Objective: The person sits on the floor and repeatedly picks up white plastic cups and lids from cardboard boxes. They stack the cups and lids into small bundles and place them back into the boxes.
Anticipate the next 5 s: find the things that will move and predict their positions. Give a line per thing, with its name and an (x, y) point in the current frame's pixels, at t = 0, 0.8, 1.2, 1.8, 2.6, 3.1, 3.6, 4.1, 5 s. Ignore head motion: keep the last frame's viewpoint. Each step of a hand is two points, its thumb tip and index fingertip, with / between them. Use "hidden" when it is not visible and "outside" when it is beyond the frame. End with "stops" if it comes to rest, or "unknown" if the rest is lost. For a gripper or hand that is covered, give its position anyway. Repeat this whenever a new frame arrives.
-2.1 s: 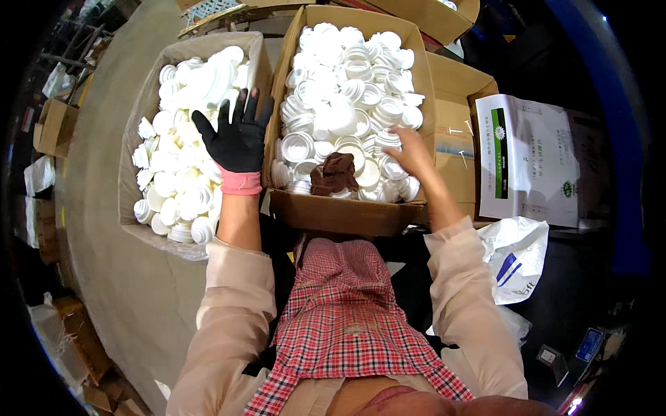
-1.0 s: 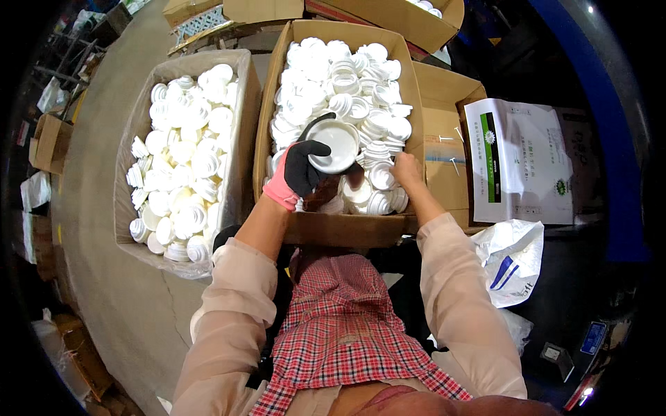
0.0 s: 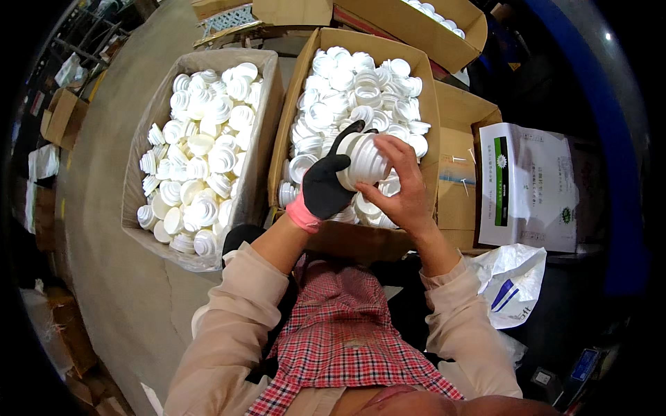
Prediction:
wide white plastic lid: (352, 161) (352, 162) (352, 160) (384, 173) (276, 108) hidden hidden hidden hidden
white stepped plastic cap: (367, 161) (364, 165) (363, 166) (387, 177) (273, 110) hidden hidden hidden hidden
wide white plastic lid: hidden hidden hidden hidden (348, 144) (348, 144) (359, 150) (362, 152) (359, 157)
left hand: (357, 166)/(361, 131) (360, 183)/(362, 129) (363, 170)/(363, 132) (370, 191)/(363, 160) (257, 131)/(276, 105) (328, 151)/(331, 138) (352, 144)/(370, 151) (336, 142)/(348, 140) (356, 155)/(367, 138)
right hand: (365, 187)/(379, 143) (369, 193)/(365, 161) (370, 193)/(366, 157) (412, 140)/(394, 156) (375, 174)/(380, 154) (365, 189)/(372, 188) (384, 165)/(380, 153) (374, 164)/(373, 141) (407, 166)/(410, 163)

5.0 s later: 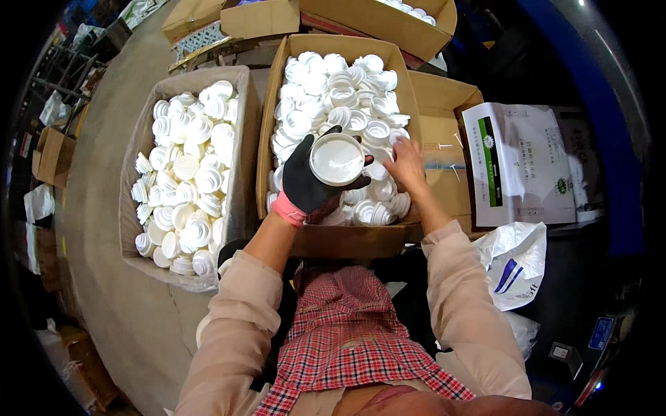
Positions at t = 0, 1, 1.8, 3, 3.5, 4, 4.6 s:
wide white plastic lid: (337, 159) (317, 161) (349, 170) hidden hidden hidden hidden
white stepped plastic cap: (382, 164) (331, 162) (358, 173) hidden hidden hidden hidden
wide white plastic lid: hidden hidden (328, 148) (320, 150) (296, 153) (323, 154) (333, 162)
white stepped plastic cap: hidden hidden hidden hidden (379, 191) (380, 150) (348, 162)
left hand: (333, 158)/(342, 139) (334, 179)/(324, 128) (356, 183)/(349, 145) (281, 148)/(291, 137) (264, 134)/(301, 126) (329, 151)/(334, 131) (336, 166)/(337, 132)
right hand: (391, 160)/(393, 157) (338, 189)/(338, 147) (382, 136)/(358, 140) (326, 147)/(331, 146) (376, 201)/(378, 180) (377, 175)/(386, 135) (345, 188)/(354, 142)

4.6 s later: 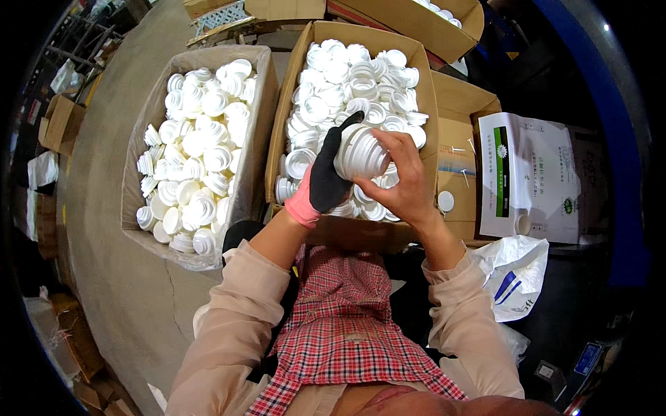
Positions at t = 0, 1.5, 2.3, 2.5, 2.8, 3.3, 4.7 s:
wide white plastic lid: (352, 152) (374, 163) (356, 168) (355, 170) (275, 135) hidden hidden
white stepped plastic cap: (367, 154) (380, 165) (356, 162) (355, 165) (274, 134) hidden hidden
left hand: (355, 156)/(359, 122) (367, 176)/(354, 150) (349, 184)/(351, 147) (353, 192)/(354, 154) (279, 145)/(270, 125) (228, 159)/(206, 140) (235, 185)/(226, 163)
right hand: (362, 180)/(376, 134) (402, 129)/(391, 149) (353, 202)/(366, 138) (355, 203)/(368, 144) (359, 177)/(362, 146) (329, 229)/(322, 206) (336, 225)/(329, 208)

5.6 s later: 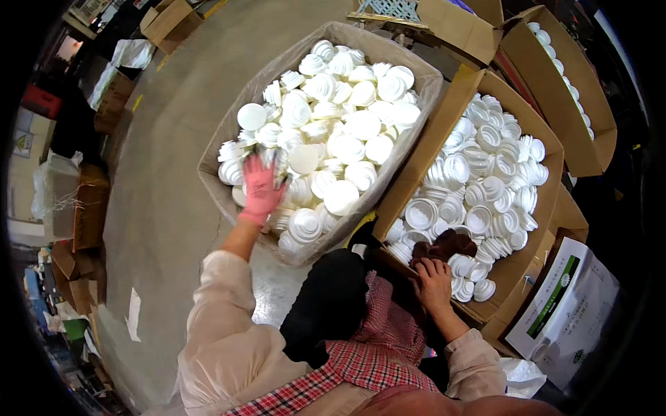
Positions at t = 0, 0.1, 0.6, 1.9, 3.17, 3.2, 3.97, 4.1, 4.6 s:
left hand: (282, 181)/(269, 157) (327, 173)/(319, 146) (369, 129)/(364, 110) (283, 149)/(281, 132) (328, 184)/(322, 161) (337, 173)/(329, 149) (304, 176)/(298, 159) (306, 134)/(294, 115) (347, 123)/(339, 99)

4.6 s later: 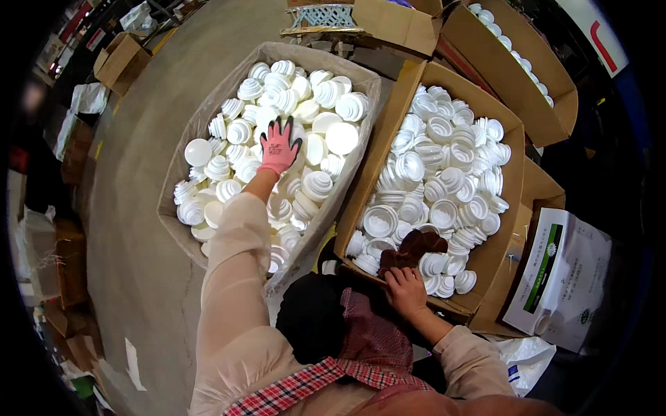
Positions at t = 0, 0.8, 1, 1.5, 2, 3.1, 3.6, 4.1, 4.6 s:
small white plastic cap: (488, 284) (488, 284) (488, 284) (488, 284) (481, 277) hidden (438, 277) (441, 277) (435, 272)
wide white plastic lid: hidden hidden hidden (460, 276) (460, 276) (481, 260) (451, 237) (418, 183) (436, 198)
left hand: (293, 143)/(281, 120) (287, 245)/(291, 229) (283, 209)/(284, 196) (441, 271)/(451, 255) (426, 290)/(442, 270) (465, 273)/(469, 248) (459, 255)/(463, 242) (437, 220)/(434, 196) (431, 201)/(459, 183)
right hand: (388, 289)/(388, 275) (384, 285)/(386, 272) (376, 287)/(381, 271) (497, 276)/(505, 272) (475, 283)/(486, 269) (481, 283)/(500, 243) (455, 276)/(463, 268) (501, 347)/(502, 339) (435, 282)/(441, 270)

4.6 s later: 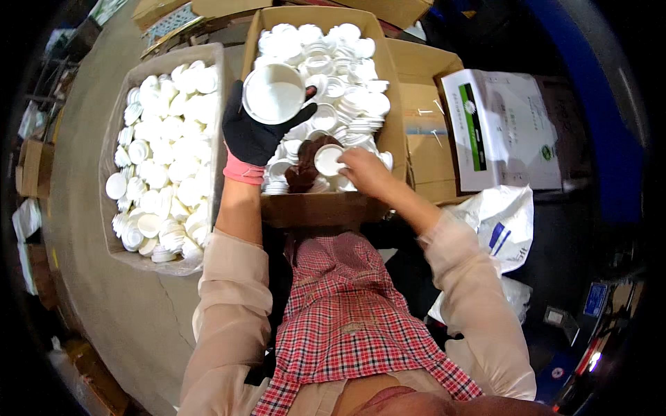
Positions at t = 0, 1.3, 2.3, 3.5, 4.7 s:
brown cloth: (307, 164) (309, 130) (324, 156) (342, 138) (308, 165)
small white plastic cap: (330, 160) hidden hidden (322, 150) (323, 140)
wide white plastic lid: (274, 94) (307, 117) (296, 132) (270, 150) (278, 119)
left hand: (244, 89)/(276, 68) (277, 107)/(310, 112) (313, 141)/(281, 108) (333, 150)/(329, 118) (291, 122)/(282, 103)
right hand: (343, 172)/(343, 160) (310, 160)/(304, 150) (322, 137)/(324, 127) (334, 131)/(338, 118) (305, 177)/(306, 159)

